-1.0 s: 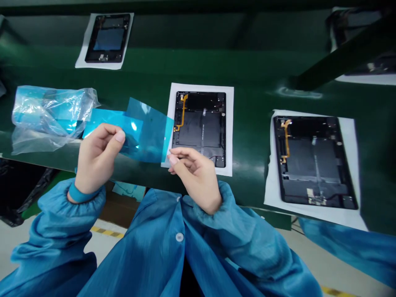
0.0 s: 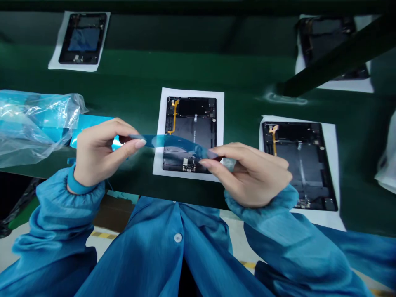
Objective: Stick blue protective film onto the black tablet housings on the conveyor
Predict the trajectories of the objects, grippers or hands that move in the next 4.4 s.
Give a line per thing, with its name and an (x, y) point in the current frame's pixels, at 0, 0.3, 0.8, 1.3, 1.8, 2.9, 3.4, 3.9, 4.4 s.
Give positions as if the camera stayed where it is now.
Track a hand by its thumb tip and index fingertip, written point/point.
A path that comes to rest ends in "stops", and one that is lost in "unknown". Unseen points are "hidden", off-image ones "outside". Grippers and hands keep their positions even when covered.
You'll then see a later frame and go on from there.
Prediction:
blue protective film: (176, 144) (194, 129) (198, 137) (198, 142) (198, 142) (196, 142) stops
left hand: (143, 143)/(141, 142) (155, 138)/(156, 130) (167, 161)/(169, 157) (165, 163)/(167, 159) stops
right hand: (201, 159)/(201, 158) (214, 132)/(218, 134) (210, 134)/(215, 137) (209, 139)/(212, 140) (208, 140)/(213, 140) (206, 138)/(212, 141) stops

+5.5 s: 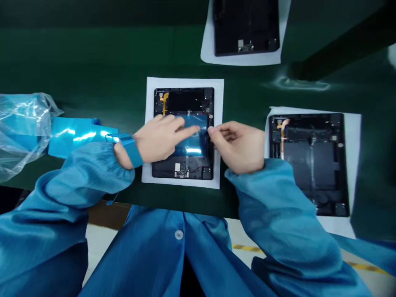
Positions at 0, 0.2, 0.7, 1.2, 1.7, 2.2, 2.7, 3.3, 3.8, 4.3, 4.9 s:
black tablet housing on white sheet: (184, 133) (184, 133) (184, 133) (184, 133) (184, 133) (182, 136) (169, 122) outside (66, 7) stops
black tablet housing on white sheet: (246, 21) (246, 21) (246, 21) (246, 21) (246, 21) (246, 21) (246, 21) (246, 21) outside (150, 15) (184, 152)
blue protective film: (187, 135) (182, 132) (178, 130) (179, 132) (179, 135) (181, 139) (167, 121) outside (66, 7) stops
left hand: (175, 138)/(196, 129) (161, 149)/(163, 112) (159, 168)/(158, 116) (161, 167)/(158, 115) (159, 167)/(158, 115) (176, 90)/(176, 80) (152, 51)/(155, 58) (117, 148)/(103, 141) (113, 155)/(111, 153) (116, 156)/(115, 143) (112, 152)/(112, 138)
right hand: (208, 127)/(210, 135) (179, 147)/(179, 137) (163, 166)/(165, 138) (170, 176)/(171, 146) (193, 154)/(199, 126) (212, 145)/(212, 135) (202, 132)/(202, 137) (125, 12)/(134, 26) (185, 13)/(189, 19) (203, 52)/(206, 54) (216, 156)/(219, 152)

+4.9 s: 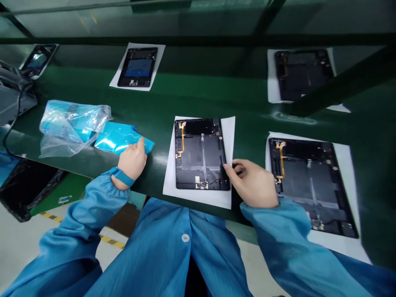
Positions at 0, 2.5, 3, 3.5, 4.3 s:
blue protective film: (137, 144) (140, 146) (160, 169) (189, 158) (203, 154)
left hand: (142, 151)/(143, 141) (131, 164)/(123, 162) (163, 174)/(162, 160) (175, 150)/(174, 142) (174, 168)/(172, 167)
right hand: (226, 165)/(229, 163) (135, 196)/(136, 186) (178, 175)/(168, 165) (206, 159)/(205, 159) (215, 150)/(221, 151)

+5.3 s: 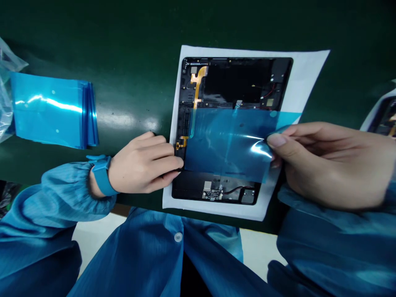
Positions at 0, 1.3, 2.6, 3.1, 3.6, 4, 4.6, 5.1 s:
blue protective film: (232, 144) (229, 141) (230, 143) (245, 152) (243, 160) (228, 151) (236, 153) (232, 152)
left hand: (177, 171)/(178, 166) (177, 171)/(178, 165) (176, 171)/(178, 165) (209, 149)/(226, 144) (191, 153)/(216, 99) unknown
right hand: (264, 139)/(268, 136) (259, 138)/(265, 137) (257, 138)/(263, 137) (298, 123)/(283, 135) (238, 156)/(232, 147) (192, 169)/(195, 130) (202, 207)/(200, 164) (239, 191)/(244, 150)

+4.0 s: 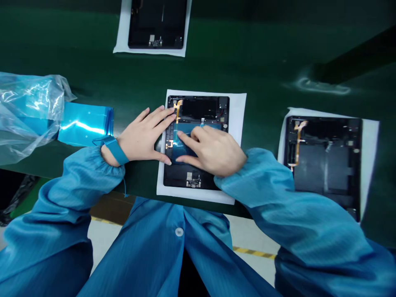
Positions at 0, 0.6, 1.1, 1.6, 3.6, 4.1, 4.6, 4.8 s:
black tablet housing on white sheet: (197, 142) (197, 142) (197, 142) (192, 144) (151, 25) stops
black tablet housing on white sheet: (158, 21) (158, 21) (158, 21) (158, 21) hidden hidden (191, 130) (191, 130)
blue protective film: (193, 142) (195, 141) (197, 144) (197, 144) (151, 26) stops
blue protective film: hidden hidden hidden hidden (98, 128) (101, 130) (107, 141) (102, 153)
right hand: (177, 161)/(179, 136) (184, 186)/(183, 158) (211, 175)/(212, 148) (230, 149)/(234, 139) unknown

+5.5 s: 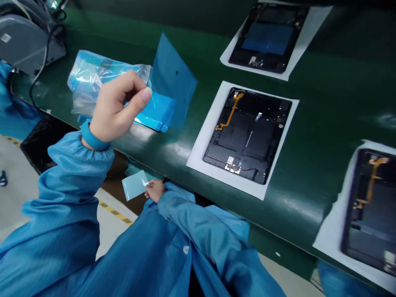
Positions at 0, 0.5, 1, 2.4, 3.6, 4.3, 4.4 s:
blue protective film: (173, 81) (194, 135) (248, 163) (260, 138) (260, 139) (256, 138) (256, 137)
left hand: (153, 92)/(142, 103) (183, 164)/(176, 167) (227, 163)/(240, 136) (215, 152)/(214, 152) (216, 152)/(215, 151) (213, 153)/(214, 151) (213, 153)/(214, 151)
right hand: (142, 181)/(142, 184) (195, 179)/(195, 172) (270, 177)/(255, 176) (278, 141)/(279, 151) (274, 141)/(281, 150) (272, 143)/(276, 151) (272, 142)/(277, 151)

